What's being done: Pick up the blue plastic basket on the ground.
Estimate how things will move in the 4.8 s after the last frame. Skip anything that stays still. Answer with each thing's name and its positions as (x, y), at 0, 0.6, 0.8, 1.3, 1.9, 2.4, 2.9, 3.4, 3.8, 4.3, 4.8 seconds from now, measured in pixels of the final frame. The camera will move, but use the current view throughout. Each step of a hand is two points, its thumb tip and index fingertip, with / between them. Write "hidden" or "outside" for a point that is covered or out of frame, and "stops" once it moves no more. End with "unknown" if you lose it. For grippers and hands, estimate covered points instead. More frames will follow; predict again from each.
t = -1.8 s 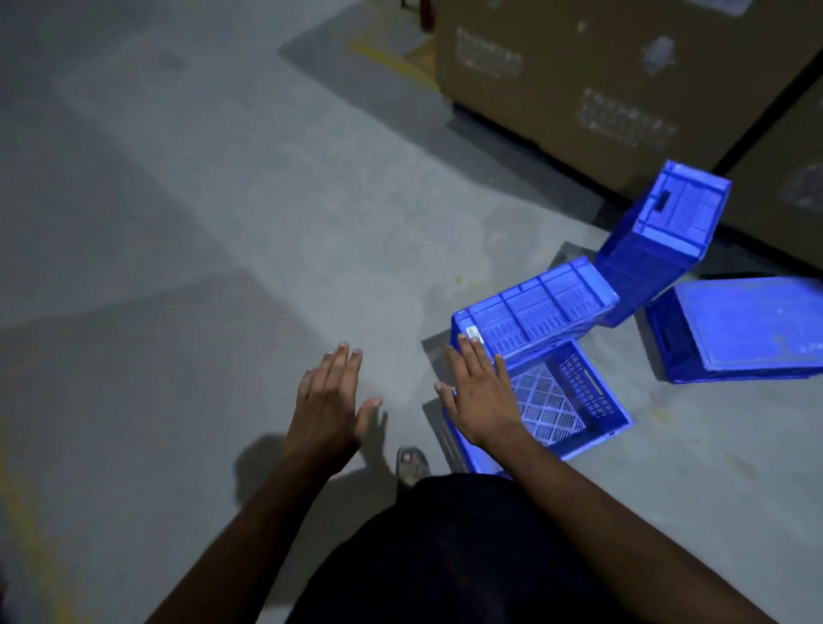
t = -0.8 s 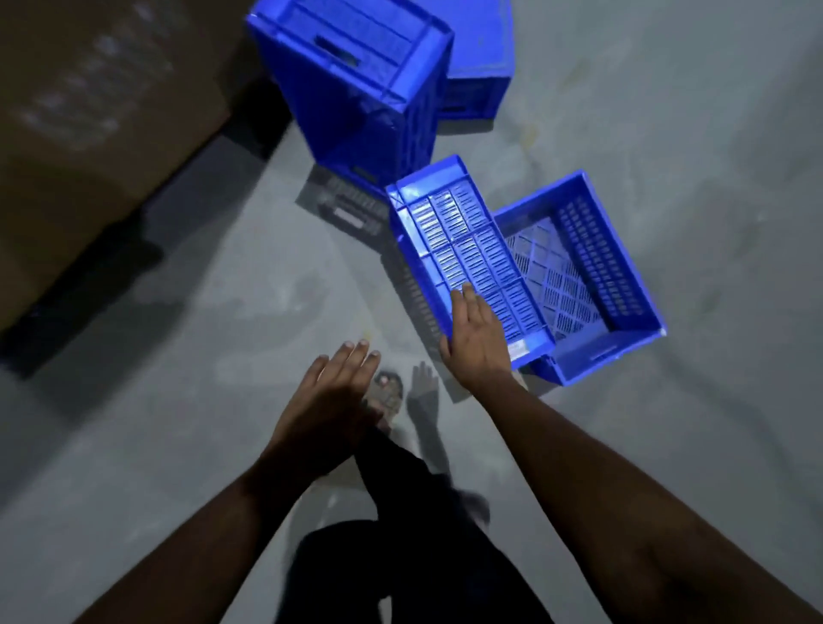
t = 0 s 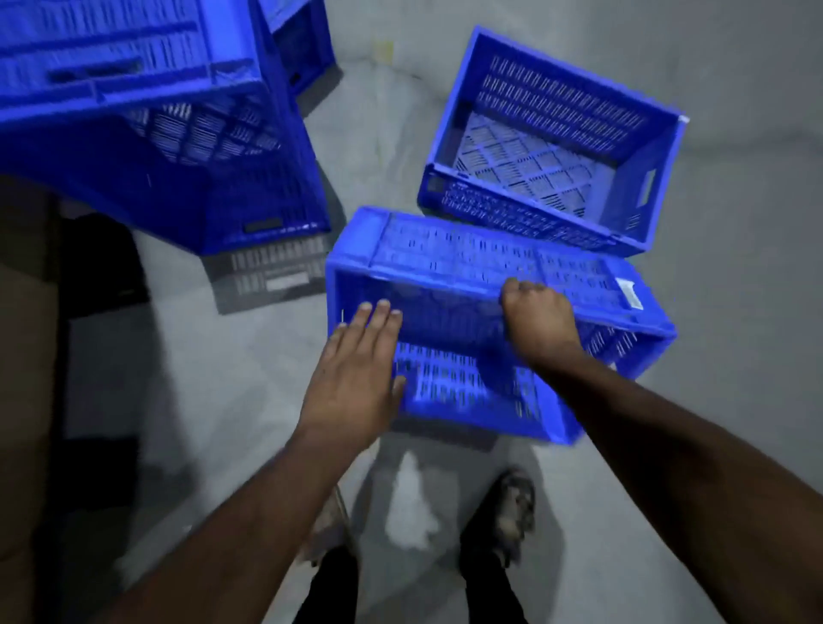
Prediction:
blue perforated plastic basket: (489, 328) (472, 411) (474, 413) (471, 408) (485, 457) outside outside outside outside outside outside
left hand: (400, 378)/(391, 311) (357, 439)/(351, 394) (364, 447)/(357, 400) (345, 375)/(373, 387) (296, 399)/(327, 443) (117, 561)/outside unknown
right hand: (528, 311)/(521, 301) (503, 354)/(497, 340) (534, 383)/(533, 366) (599, 394)/(574, 412) (689, 421)/(640, 451) outside unknown

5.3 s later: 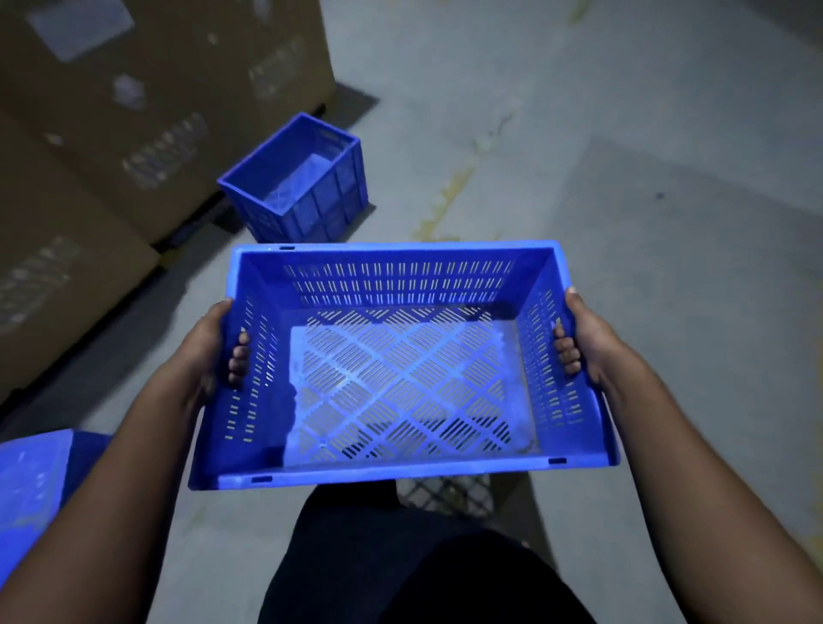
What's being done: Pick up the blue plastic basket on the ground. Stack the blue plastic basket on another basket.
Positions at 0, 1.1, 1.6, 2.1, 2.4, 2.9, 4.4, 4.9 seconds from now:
blue perforated plastic basket: (403, 369) (290, 92) (270, 111) (269, 114) (270, 120) (273, 118) (288, 115) (289, 115)
left hand: (235, 301)/(241, 342) (193, 114)/(214, 122) (207, 138)/(212, 136) (232, 151)/(205, 141) (241, 168)/(211, 148) (281, 161)/(256, 142) (290, 154)/(258, 150) (283, 154)/(254, 151)
right hand: (567, 286)/(562, 331) (328, 32)/(337, 51) (303, 67)/(306, 76) (307, 89)/(304, 72) (328, 102)/(309, 79) (317, 132)/(305, 122) (322, 126)/(315, 110) (324, 126)/(320, 115)

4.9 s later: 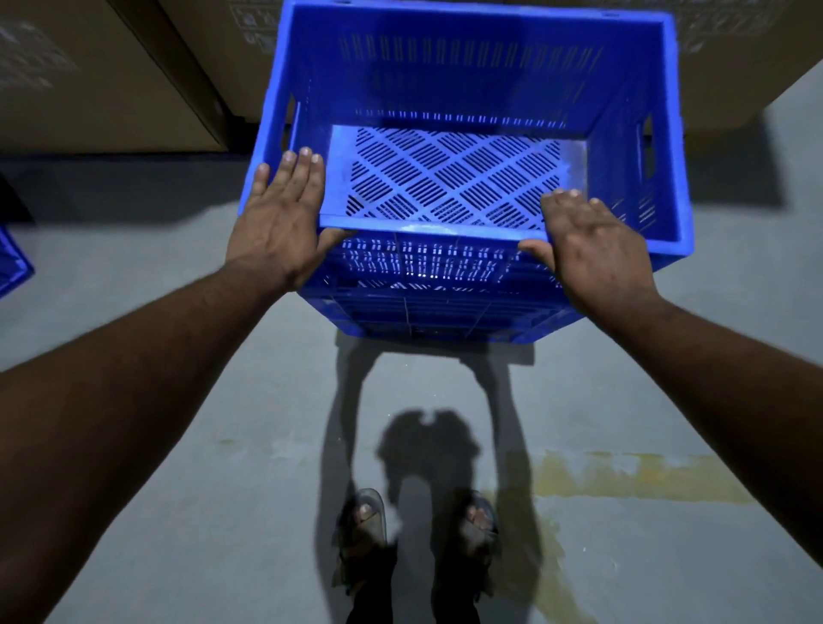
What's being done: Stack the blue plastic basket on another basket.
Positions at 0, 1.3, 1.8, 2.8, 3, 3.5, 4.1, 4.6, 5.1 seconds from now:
blue perforated plastic basket: (469, 148) (464, 152) (452, 151) (459, 167) (462, 167) (461, 164) (446, 177) stops
left hand: (351, 222)/(311, 157) (342, 240)/(304, 186) (328, 241)/(291, 191) (341, 255)/(312, 209) (340, 249)/(310, 200) (335, 247)/(307, 185) (358, 255)/(319, 196) (349, 242)/(312, 197) (353, 354)/(328, 293)
right hand: (523, 242)/(558, 202) (542, 233)/(589, 186) (537, 240)/(584, 194) (550, 249)/(603, 203) (550, 253)/(606, 198) (549, 246)/(598, 232) (557, 242)/(592, 209) (558, 246)/(595, 206) (575, 338)/(588, 290)

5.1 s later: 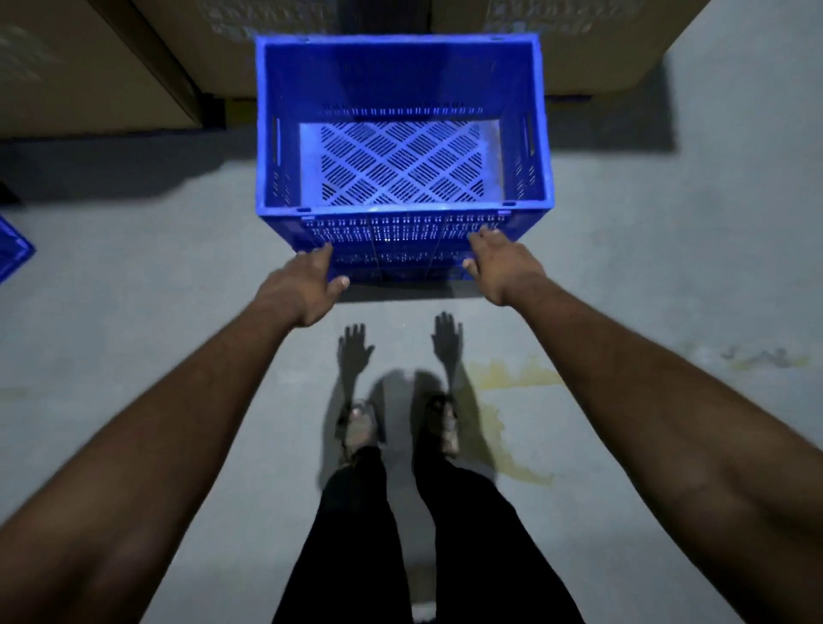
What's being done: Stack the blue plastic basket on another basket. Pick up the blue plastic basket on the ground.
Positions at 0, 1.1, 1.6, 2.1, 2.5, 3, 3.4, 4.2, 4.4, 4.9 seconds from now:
left hand: (343, 277)/(322, 244) outside outside outside outside outside outside outside outside outside
right hand: (469, 259)/(479, 231) outside outside outside outside outside outside outside outside outside

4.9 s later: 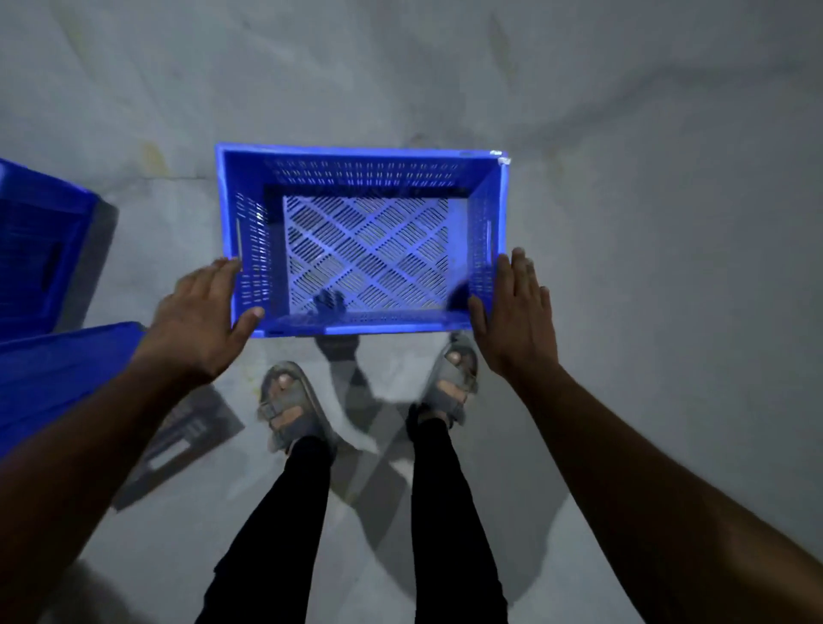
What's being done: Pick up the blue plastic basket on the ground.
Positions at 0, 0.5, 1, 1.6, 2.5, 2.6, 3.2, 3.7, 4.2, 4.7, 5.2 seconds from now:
blue perforated plastic basket with white corner mark: (364, 242) (364, 240) (363, 239) (358, 282) hidden hidden hidden hidden hidden hidden hidden
left hand: (259, 308)/(232, 266) (277, 244)/(232, 239) (205, 202)/(243, 239) (19, 179)/(138, 262) unknown
right hand: (476, 299)/(506, 257) (502, 231)/(485, 253) (519, 214)/(483, 242) (629, 193)/(584, 265) unknown

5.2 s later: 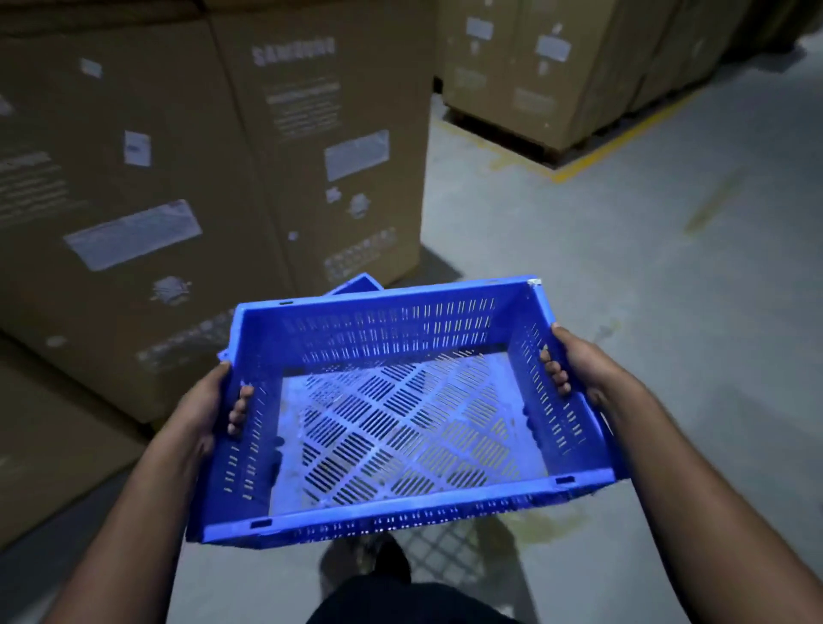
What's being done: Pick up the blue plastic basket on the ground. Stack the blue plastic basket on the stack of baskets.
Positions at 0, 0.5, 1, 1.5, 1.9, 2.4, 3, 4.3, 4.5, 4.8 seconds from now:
blue perforated plastic basket with white corner mark: (399, 414) (320, 320) (316, 302) (322, 305) (324, 297) (318, 306) (327, 306) stops
left hand: (231, 362)/(247, 394) (197, 345)/(200, 338) (214, 345)/(209, 334) (253, 367)/(223, 350) (285, 367)/(251, 375) (275, 368)/(233, 361) (265, 381)/(231, 358) (275, 387)/(239, 367) stops
right hand: (552, 324)/(547, 359) (421, 261)/(420, 267) (389, 250)/(381, 250) (393, 278)/(386, 258) (394, 300)/(392, 277) (392, 301)/(398, 268) (407, 295)/(404, 268) stops

